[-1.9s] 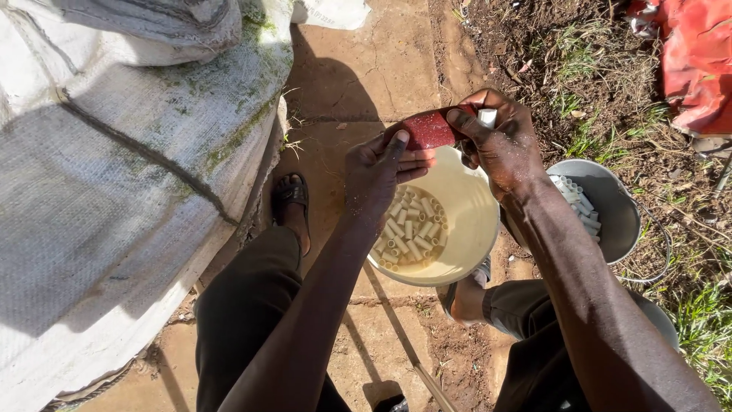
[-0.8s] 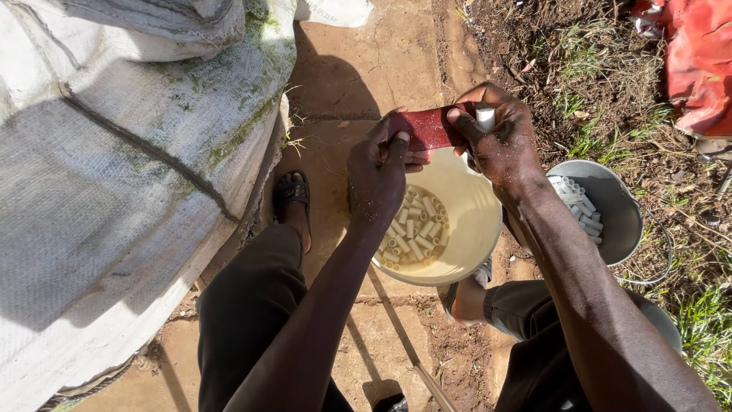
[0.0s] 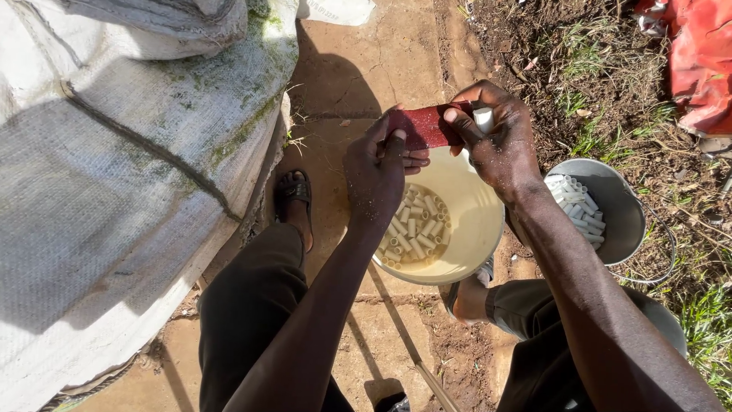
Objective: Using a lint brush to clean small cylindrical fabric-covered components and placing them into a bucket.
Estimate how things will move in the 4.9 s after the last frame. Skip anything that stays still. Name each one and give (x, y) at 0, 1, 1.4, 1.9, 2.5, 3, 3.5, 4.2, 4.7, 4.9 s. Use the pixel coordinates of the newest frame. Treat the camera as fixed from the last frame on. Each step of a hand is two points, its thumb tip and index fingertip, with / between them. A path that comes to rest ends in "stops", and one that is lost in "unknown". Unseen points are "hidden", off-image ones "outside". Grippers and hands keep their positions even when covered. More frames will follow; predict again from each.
dark red abrasive pad: (426, 127) (397, 135) (401, 149) (406, 149) (406, 151) (400, 150) (404, 152) (399, 152) (399, 157) (400, 162)
small white cylinder: (483, 118) (456, 141) (453, 132) (441, 126) (432, 119) (417, 129) (419, 125) (427, 132) (423, 139) (414, 141)
left hand: (400, 135)/(405, 106) (407, 135)/(401, 126) (408, 149)/(407, 138) (416, 150)/(412, 137) (413, 149)/(410, 130) (404, 153)/(412, 137) (410, 155)/(420, 149) (410, 151)/(413, 135) (405, 156)/(412, 143) (404, 154)/(412, 145)
right hand: (444, 110)/(446, 114) (429, 140)/(431, 141) (439, 121)/(434, 121) (437, 110)/(438, 129) (423, 125)/(422, 113) (411, 132)/(414, 120) (413, 130)/(415, 120) (419, 137)/(421, 115) (418, 142)/(420, 129) (409, 145)/(408, 137)

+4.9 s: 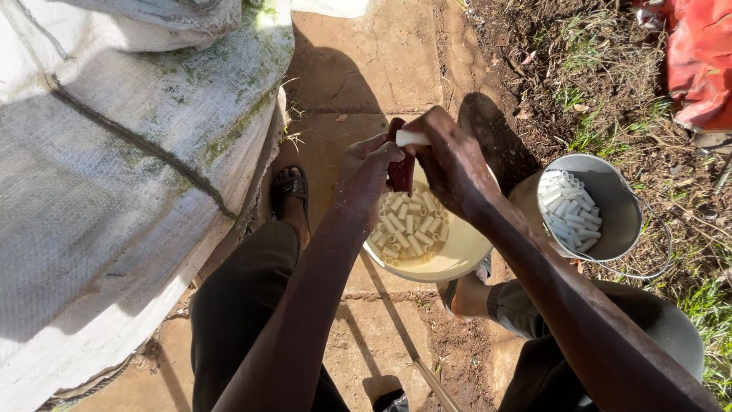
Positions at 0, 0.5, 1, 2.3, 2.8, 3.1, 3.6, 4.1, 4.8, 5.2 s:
small white cylinder: (414, 138) (411, 147) (424, 138) (435, 133) (421, 148) (430, 140) (422, 146) (406, 150) (406, 165) (419, 141)
left hand: (404, 153)/(413, 143) (401, 160)/(410, 152) (399, 159)/(408, 155) (401, 133)/(410, 128) (392, 139)/(404, 158) (395, 135)/(407, 149) (389, 136)/(401, 149) (386, 133)/(399, 152) (383, 141)/(395, 157) (387, 140)/(392, 162)
right hand: (410, 143)/(409, 135) (396, 150)/(393, 137) (415, 147)/(417, 130) (422, 134)/(421, 114) (410, 154)/(408, 139) (413, 140)/(418, 134) (409, 156)/(415, 134) (404, 155)/(395, 139) (397, 173)/(396, 163) (418, 147)/(425, 127)

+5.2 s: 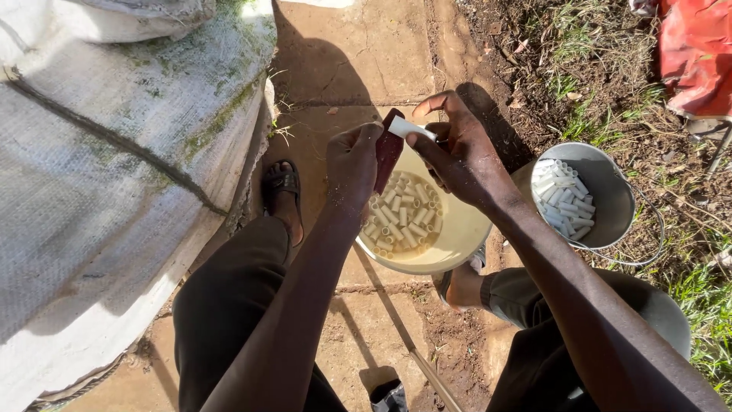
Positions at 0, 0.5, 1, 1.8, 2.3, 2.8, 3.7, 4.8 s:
dark red abrasive pad: (389, 151) (382, 148) (386, 142) (386, 143) (386, 145) (383, 148) (382, 155) (402, 127)
small white cylinder: (412, 130) (386, 156) (452, 103) (416, 141) (414, 127) (406, 130) (401, 134) (438, 96)
left hand: (379, 130)/(385, 153) (373, 127)/(385, 146) (376, 120)/(384, 140) (378, 116)/(387, 137) (381, 121)/(392, 144) (379, 123)/(390, 145) (375, 128)/(386, 148) (403, 140)/(399, 128)
right hand: (410, 136)/(418, 116) (391, 156)/(392, 157) (447, 111)/(451, 95) (395, 148)/(399, 138) (397, 136)/(405, 111) (400, 134)/(398, 122) (398, 144)/(392, 137) (423, 106)/(424, 85)

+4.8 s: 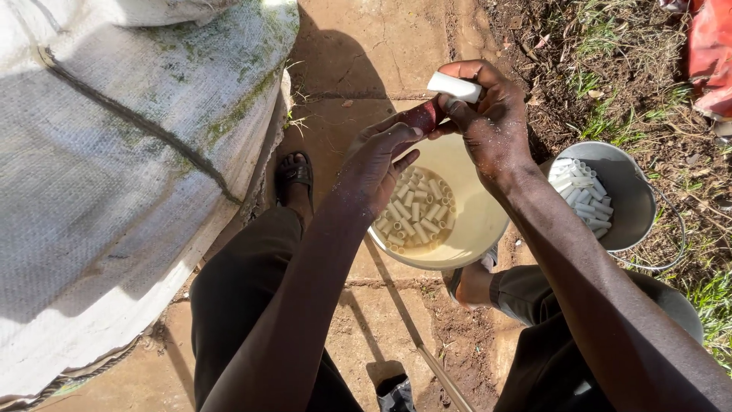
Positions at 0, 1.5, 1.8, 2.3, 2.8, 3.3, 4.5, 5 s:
dark red abrasive pad: (416, 119) (398, 105) (401, 111) (394, 113) (394, 113) (388, 117) (396, 117) (387, 118)
small white cylinder: (454, 87) (421, 112) (433, 102) (422, 106) (416, 116) (412, 121) (424, 110) (431, 115)
left hand: (417, 132)/(413, 120) (410, 117)/(411, 102) (411, 122)/(420, 105) (401, 123)/(410, 111) (404, 124)/(414, 113) (399, 125)/(403, 109) (400, 127)/(405, 104) (387, 131)/(394, 110)
right hand: (439, 97)/(441, 76) (404, 110)/(403, 103) (423, 108)/(428, 103) (410, 116)/(416, 104) (404, 118)/(405, 113) (398, 128)/(398, 114) (414, 119)/(417, 113) (437, 102)/(432, 124)

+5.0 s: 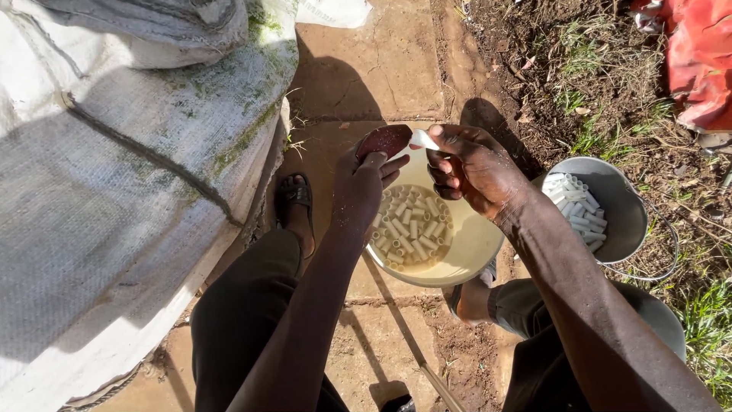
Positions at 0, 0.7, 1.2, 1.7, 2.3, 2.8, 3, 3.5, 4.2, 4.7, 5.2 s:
dark red abrasive pad: (383, 142) (387, 147) (391, 143) (394, 163) (384, 173) (390, 188) (410, 187) (404, 171) (408, 158) (409, 153) (393, 157)
small white cylinder: (424, 141) (408, 145) (435, 146) (420, 212) (417, 217) (434, 159) (413, 167) (432, 157) (440, 156) (450, 147) (437, 160)
left hand: (383, 155)/(389, 134) (401, 155)/(405, 131) (390, 159)/(397, 135) (395, 173)/(409, 162) (383, 181)/(400, 175) (397, 197)/(404, 203) (410, 209)/(426, 203) (410, 177)/(423, 175) (413, 146)/(421, 148) (416, 142)/(422, 140) (413, 157)/(413, 151)
right hand: (429, 129)/(425, 148) (388, 146)/(390, 141) (431, 150)/(429, 139) (421, 200)/(415, 209) (424, 206)/(413, 207) (434, 146)/(414, 162) (408, 153)/(408, 180) (417, 168)/(418, 159) (422, 168)/(424, 151) (434, 160)/(436, 138) (427, 173)/(430, 157)

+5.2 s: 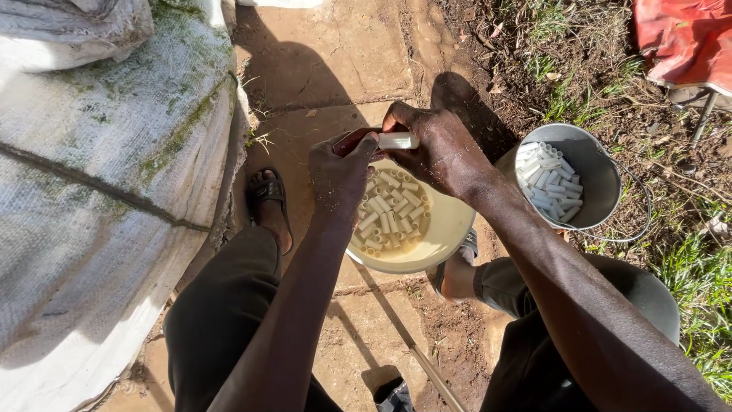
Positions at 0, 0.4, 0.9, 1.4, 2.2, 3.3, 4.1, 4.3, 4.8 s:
dark red abrasive pad: (355, 141) (369, 143) (370, 146) (379, 147) (373, 146) (355, 157) (380, 176) (384, 172) (383, 157)
small white cylinder: (396, 141) (472, 96) (646, 96) (651, 127) hidden (394, 209) (390, 150) (394, 145) (397, 135)
left hand: (375, 139)/(375, 133) (367, 139)/(378, 137) (368, 143)/(383, 140) (373, 145)/(385, 144) (361, 140)/(379, 142) (340, 156)/(358, 153) (388, 179)/(401, 179) (396, 174)/(406, 169) (375, 134)/(389, 142)
right hand: (387, 156)/(388, 138) (465, 110)/(459, 97) (632, 94)/(635, 105) (640, 124)/(647, 135) (468, 151)/(470, 163) (392, 195)/(384, 209) (370, 161)/(377, 152) (387, 154)/(382, 144) (394, 153)/(394, 125)

